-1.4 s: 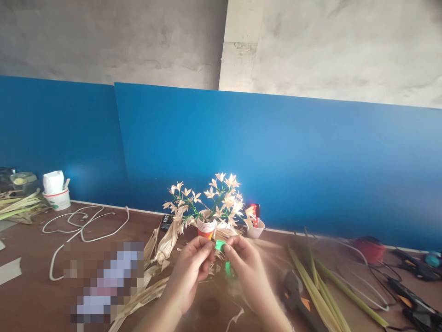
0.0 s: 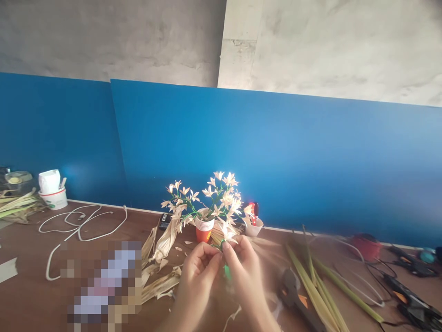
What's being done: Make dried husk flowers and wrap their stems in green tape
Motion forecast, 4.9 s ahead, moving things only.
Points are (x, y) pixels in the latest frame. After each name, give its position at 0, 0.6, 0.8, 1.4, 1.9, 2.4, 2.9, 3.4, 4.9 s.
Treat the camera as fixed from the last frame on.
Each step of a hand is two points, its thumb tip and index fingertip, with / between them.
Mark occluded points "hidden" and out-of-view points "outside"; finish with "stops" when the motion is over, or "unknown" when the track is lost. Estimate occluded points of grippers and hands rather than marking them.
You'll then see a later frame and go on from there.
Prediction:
husk flower on wire stem: (228, 235) (228, 236) (227, 236) (228, 237) (230, 237) (224, 243) (203, 229) (202, 231) (198, 234)
green tape strip: (226, 262) (225, 259) (224, 259) (222, 245) (223, 245) (224, 256) (203, 241) (205, 240) (202, 248)
left hand: (224, 252)/(220, 260) (223, 253)/(222, 260) (223, 254)/(222, 261) (224, 258)/(226, 263) (228, 260)/(228, 266) (221, 252)/(224, 247) (203, 232)/(204, 236) (207, 235)/(207, 240) (203, 238)/(201, 248)
right hand: (225, 241)/(228, 251) (227, 244)/(230, 257) (227, 244)/(227, 254) (228, 245)/(224, 252) (231, 245)/(227, 252) (225, 248)/(226, 262) (207, 237)/(203, 247) (207, 240)/(207, 247) (208, 246)/(202, 250)

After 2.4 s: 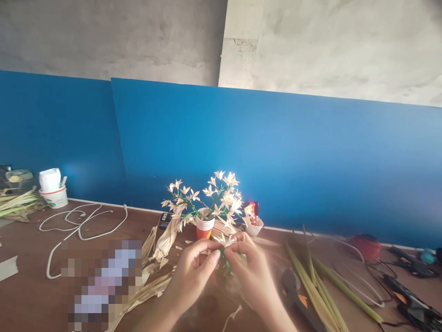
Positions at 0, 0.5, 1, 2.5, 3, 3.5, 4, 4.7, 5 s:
husk flower on wire stem: (224, 243) (203, 228) (202, 230) (198, 234) (197, 228) (204, 230) stops
green tape strip: (224, 255) (203, 240) (205, 240) (202, 247) (201, 247) (204, 246) stops
left hand: (221, 251)/(225, 246) (204, 232)/(204, 236) (207, 235)/(207, 240) (203, 237)/(202, 248) (205, 234)/(207, 236) (209, 236)/(211, 241) (209, 238)/(212, 242) (208, 236)/(209, 237) (208, 236)/(209, 235)
right hand: (226, 248)/(226, 262) (207, 237)/(203, 246) (207, 239)/(207, 246) (209, 245)/(202, 250) (207, 239)/(203, 241) (206, 239)/(207, 247) (210, 241)/(208, 251) (206, 239)/(206, 245) (210, 240)/(206, 239)

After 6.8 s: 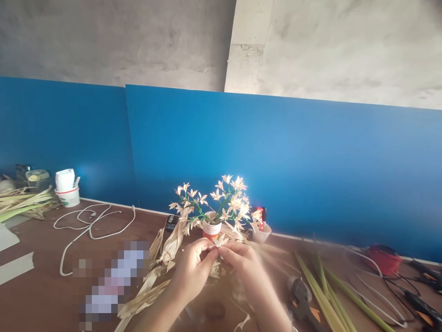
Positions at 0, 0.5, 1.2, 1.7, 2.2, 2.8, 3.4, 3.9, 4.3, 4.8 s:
husk flower on wire stem: (219, 242) (211, 237) (212, 236) (213, 232) (212, 234) (206, 230) (207, 230) (206, 232) (204, 234) (212, 236)
left hand: (222, 248)/(221, 255) (216, 241)/(217, 244) (218, 241)/(220, 243) (219, 242)/(217, 249) (218, 244)/(217, 252) (213, 238)/(212, 246) (216, 241)/(215, 247) (216, 245)/(215, 252) (216, 243)/(215, 247) (222, 248)/(221, 256)
right hand: (217, 247)/(214, 254) (216, 253)/(218, 267) (217, 248)/(218, 258) (222, 249)/(217, 253) stops

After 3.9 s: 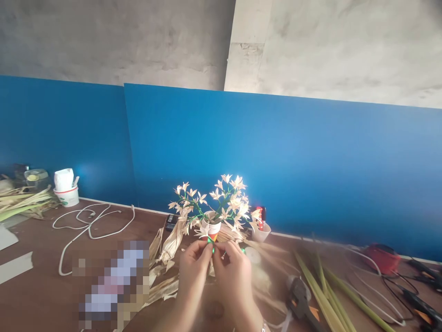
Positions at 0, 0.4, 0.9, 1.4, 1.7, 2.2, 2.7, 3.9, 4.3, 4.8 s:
husk flower on wire stem: (206, 231) (203, 234) (211, 236) (222, 241) stops
green tape strip: (212, 246) (212, 248) (215, 247) (220, 257) (221, 257) (223, 257) (221, 256) (214, 259) (213, 260) (218, 262)
left hand: (215, 244)/(214, 251) (215, 243)/(215, 247) (221, 247)/(220, 255) (226, 254)/(221, 263) (232, 261)/(225, 268) (230, 253)/(227, 259) (221, 253)/(220, 260) (221, 256)/(225, 263) (220, 257)/(224, 267) (219, 256)/(219, 265)
right hand: (218, 248)/(212, 252) (218, 248)/(213, 252) (218, 243)/(213, 253) (220, 246)/(222, 258) (221, 243)/(223, 254) (224, 241)/(227, 254) (221, 244)/(222, 254) (219, 247)/(226, 257) (217, 247)/(224, 256) (222, 249)/(223, 259)

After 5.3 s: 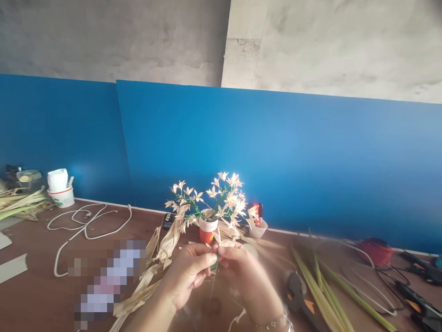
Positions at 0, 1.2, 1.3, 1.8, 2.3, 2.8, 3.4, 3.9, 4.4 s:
left hand: (219, 255)/(216, 263) (219, 260)/(213, 266) (219, 259)/(215, 266) (221, 262)/(216, 266) (219, 263)/(215, 269) (219, 257)/(217, 264) (220, 259)/(214, 266) (220, 261)/(216, 273) (221, 261)/(223, 270)

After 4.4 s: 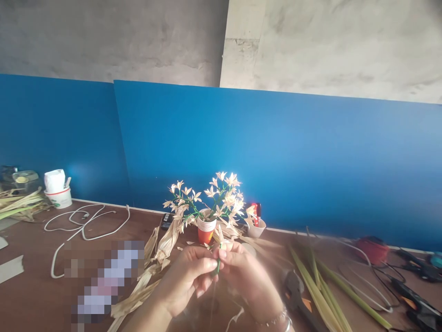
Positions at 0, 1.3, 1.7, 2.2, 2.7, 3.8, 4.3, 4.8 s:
left hand: (219, 260)/(221, 270) (218, 265)/(214, 276) (220, 261)/(218, 270) (221, 263)/(218, 271) (220, 259)/(215, 267) (220, 260)/(217, 268) (222, 263)/(214, 271) (219, 261)/(214, 272)

